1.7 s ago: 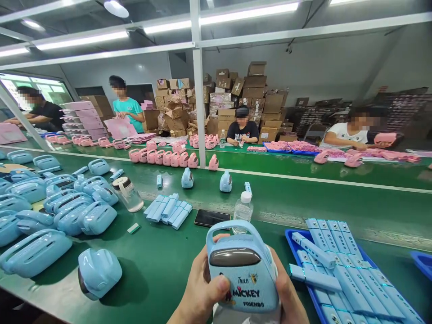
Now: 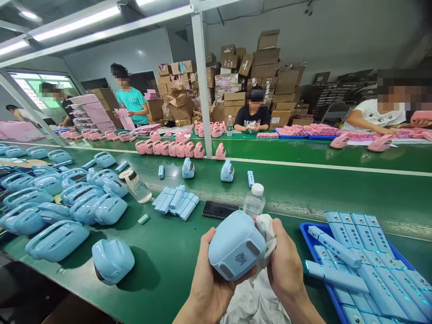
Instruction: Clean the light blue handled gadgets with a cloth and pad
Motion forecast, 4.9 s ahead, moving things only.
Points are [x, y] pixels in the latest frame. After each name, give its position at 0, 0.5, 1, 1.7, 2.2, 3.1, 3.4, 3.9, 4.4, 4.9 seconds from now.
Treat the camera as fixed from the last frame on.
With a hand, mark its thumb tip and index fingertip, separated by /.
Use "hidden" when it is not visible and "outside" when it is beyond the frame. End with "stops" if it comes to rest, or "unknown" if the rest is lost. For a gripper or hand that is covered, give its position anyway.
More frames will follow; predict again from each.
light blue handled gadget: [236, 246] [234, 249] [251, 236] [231, 238] [203, 261] [155, 301] stops
small white cloth: [266, 234] [278, 262] [304, 248] [251, 241] [233, 251] [210, 266] stops
small green and white pad: [143, 219] [143, 219] [143, 219] [143, 219] [143, 219] [154, 293] [155, 288] [157, 283] [154, 287] [156, 283]
left hand: [216, 227]/[235, 232] [219, 229]/[229, 234] [231, 222]/[237, 222] [218, 229]/[228, 229] unknown
right hand: [276, 217]/[254, 220] [274, 244]/[260, 234] [312, 229]/[299, 219] [255, 244]/[248, 238] [180, 233]/[175, 230] [163, 297]/[153, 286] [165, 296]/[150, 287] [164, 297]/[149, 289] [163, 301]/[144, 296] [165, 296]/[148, 291]

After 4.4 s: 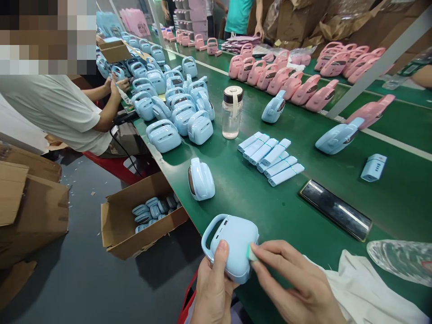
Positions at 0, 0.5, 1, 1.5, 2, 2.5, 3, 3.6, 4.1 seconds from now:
light blue handled gadget: [232, 247] [232, 246] [232, 246] [235, 258] [242, 253] stops
small green and white pad: [252, 254] [254, 251] [256, 253] [269, 267] [272, 273] [264, 279] [262, 275] [296, 247] [291, 232]
left hand: [225, 238]/[231, 237] [226, 238]/[234, 240] [222, 237]/[226, 230] [227, 278]/[219, 247] [261, 279]/[256, 241] [260, 279]/[256, 244] [261, 280]/[257, 244] [258, 276]/[253, 241] [254, 274]/[250, 241]
right hand: [259, 276]/[245, 260] [260, 271]/[248, 256] [267, 264]/[255, 247] [272, 275]/[269, 260] [277, 290]/[277, 271] [279, 299]/[267, 282] [278, 298]/[266, 281] [297, 258]/[291, 242] [301, 242]/[293, 224]

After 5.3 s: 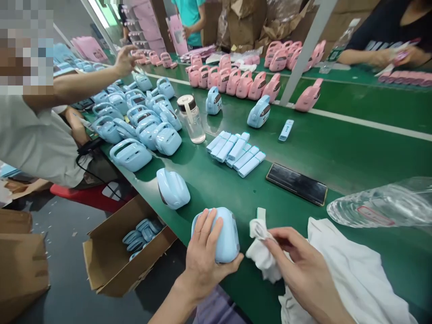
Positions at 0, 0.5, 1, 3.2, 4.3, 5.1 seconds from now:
small white cloth: [263, 250] [282, 297] [301, 303] [300, 287] [230, 225] [230, 224]
clear plastic bottle with white cap: [383, 205] [383, 205] [404, 198] [382, 216] stops
left hand: [236, 246]/[225, 220] [278, 297]/[279, 282] [300, 285]/[292, 284] [252, 292]/[253, 262] [237, 245]/[221, 209] [236, 245]/[220, 209]

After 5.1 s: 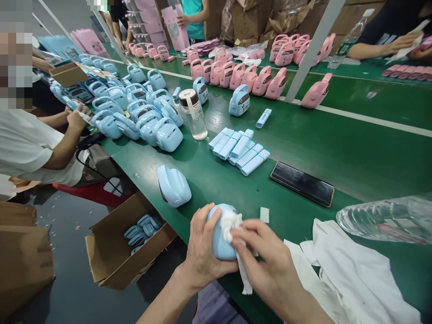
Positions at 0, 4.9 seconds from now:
right hand: [239, 247]/[228, 245] outside

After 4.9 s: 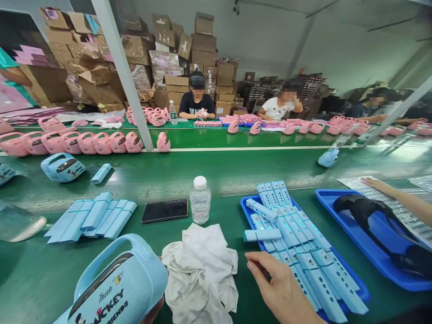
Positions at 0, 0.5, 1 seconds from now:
light blue handled gadget: hidden [127, 292] [149, 278]

